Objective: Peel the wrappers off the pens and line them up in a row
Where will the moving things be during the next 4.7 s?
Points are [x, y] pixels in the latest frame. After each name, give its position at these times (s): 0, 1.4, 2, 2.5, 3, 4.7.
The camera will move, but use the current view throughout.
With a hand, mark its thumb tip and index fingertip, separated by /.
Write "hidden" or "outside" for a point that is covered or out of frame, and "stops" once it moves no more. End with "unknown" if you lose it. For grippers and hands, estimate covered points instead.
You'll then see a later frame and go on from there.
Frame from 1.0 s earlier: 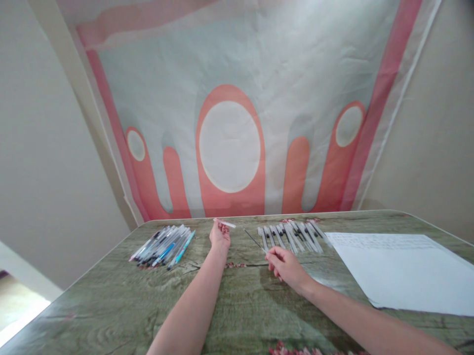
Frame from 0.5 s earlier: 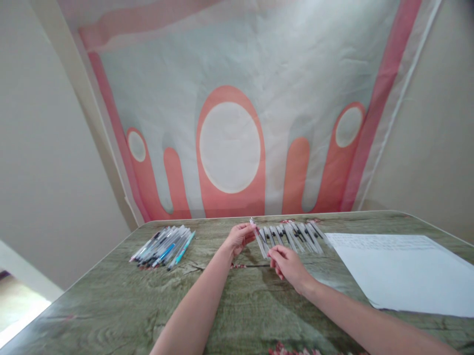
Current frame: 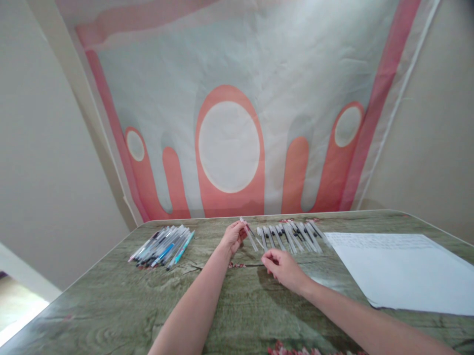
clear pen barrel: [249, 235] [258, 244] stops
left hand: [247, 224]/[247, 226] [255, 235]/[254, 232] [254, 235]/[255, 233] [253, 235]/[255, 232] [240, 230]/[240, 226] [182, 234]/[178, 233]
right hand: [264, 259]/[264, 264] [267, 253]/[265, 254] [261, 231]/[258, 232] [261, 234]/[261, 236] [255, 275]/[255, 279] [254, 286]/[251, 289]

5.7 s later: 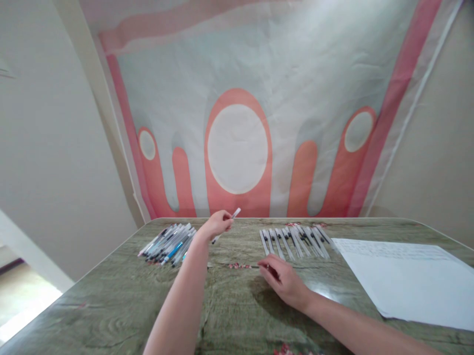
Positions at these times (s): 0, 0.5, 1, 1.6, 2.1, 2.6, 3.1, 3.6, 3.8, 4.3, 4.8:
clear pen barrel: [226, 225] [258, 250] [261, 250] [261, 251] [262, 251] [256, 246] [252, 246] [246, 242] [248, 243] [257, 243] [267, 244]
left hand: [233, 221]/[233, 222] [276, 250]/[276, 252] [281, 244]/[276, 254] [283, 246]/[278, 256] [284, 245]/[278, 258] [279, 246]/[276, 247] [272, 240]/[273, 238] [257, 235]/[255, 235] [260, 234]/[257, 235] [261, 229]/[258, 237] [266, 227]/[268, 228]
right hand: [264, 270]/[260, 270] [281, 244]/[277, 243] [283, 243]/[279, 248] [283, 244]/[280, 251] [286, 241]/[283, 249] [283, 244]/[279, 248] [281, 245]/[277, 246] [279, 247]/[275, 252] [279, 247]/[274, 251] [278, 248]/[274, 252] [273, 252]/[271, 256]

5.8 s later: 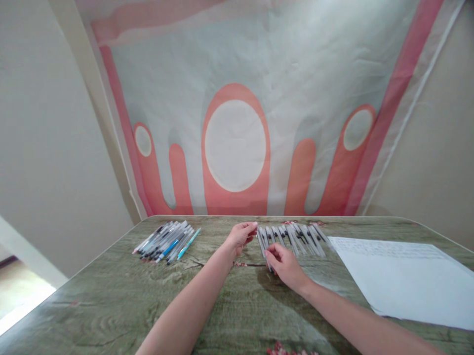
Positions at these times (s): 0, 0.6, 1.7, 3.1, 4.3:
clear pen barrel: [264, 248] [264, 248] [267, 248] [265, 240] [258, 229]
left hand: [257, 224]/[256, 228] [256, 226]/[255, 232] [255, 232]/[255, 233] [259, 228]/[263, 226] [250, 221]/[252, 219]
right hand: [267, 252]/[267, 258] [265, 253]/[267, 259] [269, 250]/[269, 257] [273, 245]/[270, 255] [274, 243]/[269, 252]

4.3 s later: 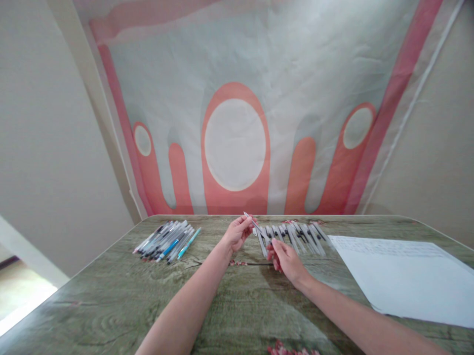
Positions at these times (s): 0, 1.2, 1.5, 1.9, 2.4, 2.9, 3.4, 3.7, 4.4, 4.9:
clear pen barrel: [258, 228] [255, 228] [254, 228] [255, 228] [252, 227] [234, 219] [258, 235] [256, 235] [247, 246] [251, 243]
black ink refill: hidden hidden hidden hidden hidden [256, 235] [263, 234] [261, 237] [250, 249] hidden
left hand: [251, 220]/[252, 218] [250, 219]/[249, 224] [250, 219]/[248, 224] [251, 220]/[248, 225] [247, 218]/[246, 222] [227, 211]/[228, 216] [252, 221]/[253, 224] [252, 223]/[252, 226] [250, 233]/[245, 238] [252, 232]/[249, 237]
right hand: [274, 242]/[270, 251] [270, 247]/[270, 250] [271, 245]/[268, 249] [269, 248]/[269, 253] [271, 247]/[271, 253] [271, 249]/[270, 254] [273, 246]/[272, 251] [270, 251]/[270, 256] stops

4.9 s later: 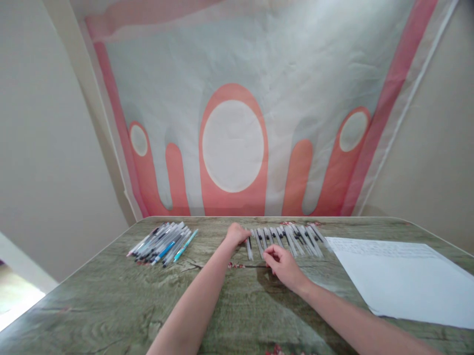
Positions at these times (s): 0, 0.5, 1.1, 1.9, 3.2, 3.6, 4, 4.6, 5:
clear pen with black tip: hidden hidden hidden hidden [187, 224] [242, 244] [256, 291] [252, 292] [252, 290]
left hand: [250, 234]/[246, 239] [249, 236]/[247, 236] [246, 238]/[248, 235] [243, 237]/[245, 232] [195, 216]/[193, 220] [253, 226]/[256, 232] [272, 259]/[270, 272] [269, 262]/[273, 273] [269, 262]/[272, 273]
right hand: [265, 255]/[265, 258] [264, 250]/[263, 248] [255, 235]/[253, 236] [260, 273]/[258, 277] [256, 292]/[255, 296] [265, 268]/[260, 265] [274, 254]/[268, 258] [270, 257]/[272, 270] [269, 257]/[272, 270]

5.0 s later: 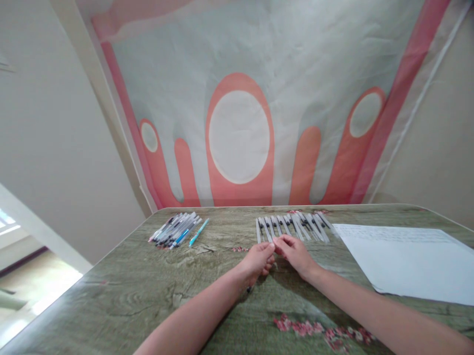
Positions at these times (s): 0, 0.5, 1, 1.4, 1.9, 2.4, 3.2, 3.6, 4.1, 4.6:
clear pen with black tip: [260, 267] [260, 268] [260, 270] [260, 268] [246, 243] [247, 240] [249, 236] [264, 240] stops
left hand: [275, 243]/[278, 253] [275, 244]/[278, 253] [272, 239]/[280, 251] [275, 241]/[272, 244] [256, 225]/[254, 219] [255, 220]/[254, 216] [254, 217]/[258, 218] [259, 219]/[261, 214] [254, 220]/[257, 220] [253, 220]/[256, 221]
right hand: [276, 239]/[278, 250] [275, 241]/[279, 251] [277, 236]/[278, 246] [279, 235]/[276, 243] [279, 234]/[272, 238] [279, 234]/[272, 239] [274, 239]/[271, 244] [267, 249]/[266, 253] stops

